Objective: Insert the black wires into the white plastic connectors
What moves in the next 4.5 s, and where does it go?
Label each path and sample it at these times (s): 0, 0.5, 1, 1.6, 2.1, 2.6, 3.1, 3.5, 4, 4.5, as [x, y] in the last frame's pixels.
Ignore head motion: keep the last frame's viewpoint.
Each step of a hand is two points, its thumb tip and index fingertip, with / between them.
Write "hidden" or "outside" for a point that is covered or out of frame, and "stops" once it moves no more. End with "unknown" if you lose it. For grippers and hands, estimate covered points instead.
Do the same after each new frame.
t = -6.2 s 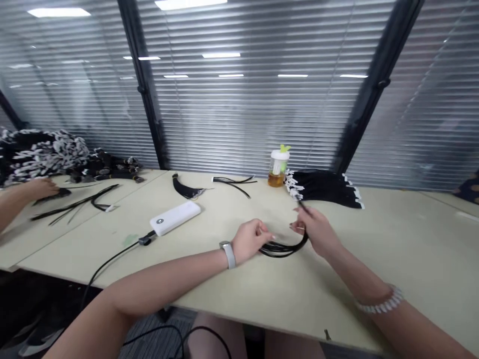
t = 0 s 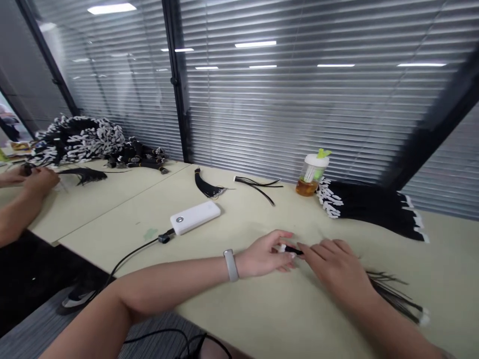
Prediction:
black wire harness with white connectors: [368, 278] [326, 270] [329, 270] [315, 253] [315, 243] [314, 244] [318, 251] [327, 253] [304, 233] [328, 234]
left hand: [295, 261]/[297, 243] [290, 250]/[288, 249] [290, 254]/[284, 249] [279, 241]/[278, 234] [273, 237]/[274, 233] [271, 236]/[272, 230] [289, 249]/[287, 242] [291, 262]/[289, 252] [270, 224]/[265, 221] [284, 238]/[276, 238]
right hand: [308, 256]/[299, 248] [332, 272]/[349, 278] [345, 282]/[357, 296] [365, 271]/[366, 279] [362, 279]/[377, 295] [370, 281]/[372, 283] [374, 276]/[354, 254] [386, 263]/[373, 256] [367, 275]/[356, 270] [431, 243]/[451, 238]

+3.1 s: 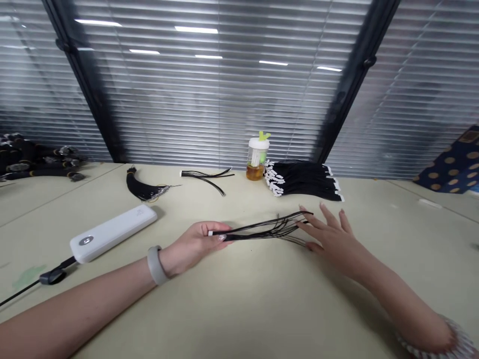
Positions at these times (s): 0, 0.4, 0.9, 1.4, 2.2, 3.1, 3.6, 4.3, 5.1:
black wire harness with white connectors: [263, 230] [269, 230] [248, 215] [265, 211] [253, 234] [246, 245] [245, 245] [241, 244] [244, 254]
left hand: [229, 238]/[231, 230] [232, 252]/[232, 241] [213, 214]/[210, 213] [227, 227]/[220, 229] [227, 219]/[225, 232] [224, 217]/[222, 233] [223, 218]/[220, 234] [221, 217]/[221, 233] [222, 220]/[219, 237]
right hand: [310, 238]/[295, 223] [316, 225]/[307, 221] [302, 241]/[294, 239] [341, 198]/[354, 190] [256, 183]/[260, 203] [237, 226]/[248, 233] [245, 216]/[251, 206] [229, 249]/[242, 255] [233, 245]/[244, 254]

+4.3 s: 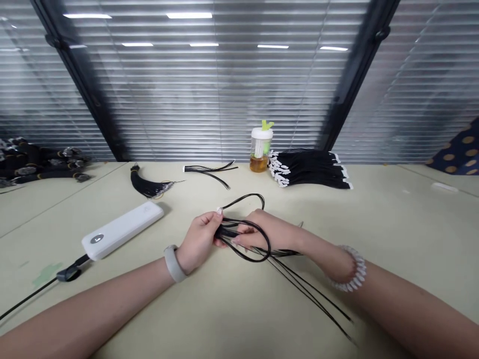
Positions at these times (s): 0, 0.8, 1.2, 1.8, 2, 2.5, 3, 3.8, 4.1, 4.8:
black wire harness with white connectors: [249, 237] [252, 247] [251, 236] [250, 244] [249, 244] [249, 250] [251, 256] [251, 260] [252, 253] [234, 229]
left hand: [227, 211]/[227, 227] [228, 214]/[226, 231] [224, 209]/[226, 226] [226, 208]/[226, 228] [226, 208]/[226, 228] [226, 210]/[226, 232] [231, 216]/[228, 238] [233, 218]/[227, 242] [232, 213]/[229, 233] [222, 203]/[226, 220]
right hand: [237, 242]/[250, 248] [241, 238]/[253, 247] [279, 196]/[275, 200] [246, 209]/[246, 208] [245, 210]/[251, 220] [241, 224]/[244, 232] [244, 221]/[244, 229] [243, 230]/[243, 234] [246, 216]/[246, 218] [233, 230]/[229, 234]

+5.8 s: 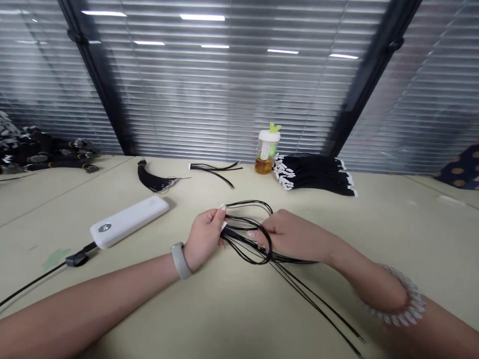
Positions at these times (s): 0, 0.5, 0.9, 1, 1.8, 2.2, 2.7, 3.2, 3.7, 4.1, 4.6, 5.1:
black wire harness with white connectors: [251, 237] [253, 238] [256, 242] [254, 244] [256, 251] [259, 253] [262, 247] [271, 281] [273, 289] [274, 294] [273, 279] [263, 257]
left hand: [230, 206]/[229, 223] [230, 209]/[229, 226] [232, 216]/[232, 229] [233, 216]/[234, 229] [237, 216]/[230, 234] [238, 215]/[235, 233] [238, 214]/[235, 234] [246, 232]/[244, 255] [249, 242]/[244, 264] [251, 250]/[240, 273] [246, 232]/[243, 255] [237, 221]/[236, 240]
right hand: [252, 238]/[280, 245] [264, 240]/[281, 253] [247, 238]/[258, 250] [245, 239]/[256, 250] [243, 242]/[255, 251] [263, 242]/[271, 250] [328, 167]/[317, 161] [271, 239]/[273, 249] [266, 244]/[269, 256] [263, 249]/[265, 260] [273, 236]/[270, 239] [268, 254]/[285, 272]

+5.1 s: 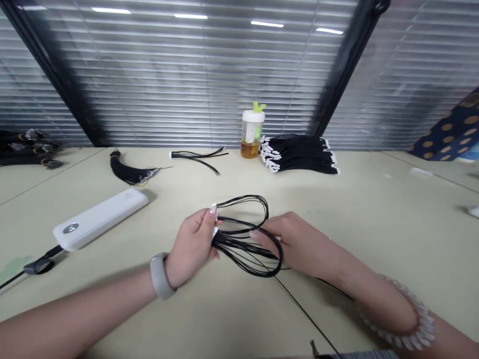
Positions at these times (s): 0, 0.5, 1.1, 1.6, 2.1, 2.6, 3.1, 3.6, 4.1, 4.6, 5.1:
black wire harness with white connectors: [249, 241] [256, 257] [250, 238] [255, 257] [258, 265] [257, 267] [258, 253] [254, 240] [254, 239] [253, 248] [253, 254]
left hand: [220, 208]/[222, 227] [224, 219]/[222, 238] [222, 207]/[223, 226] [227, 211]/[224, 235] [231, 218]/[229, 243] [233, 219]/[232, 244] [230, 212]/[231, 235] [222, 204]/[227, 225] [225, 206]/[227, 227] [228, 210]/[228, 232] [230, 212]/[228, 233]
right hand: [254, 238]/[271, 254] [242, 251]/[258, 264] [303, 183]/[297, 172] [252, 222]/[253, 229] [249, 227]/[253, 242] [251, 229]/[259, 242] [280, 170]/[268, 179] [263, 185]/[272, 195] [272, 244]/[296, 256] [247, 245]/[258, 259] [247, 245]/[249, 255]

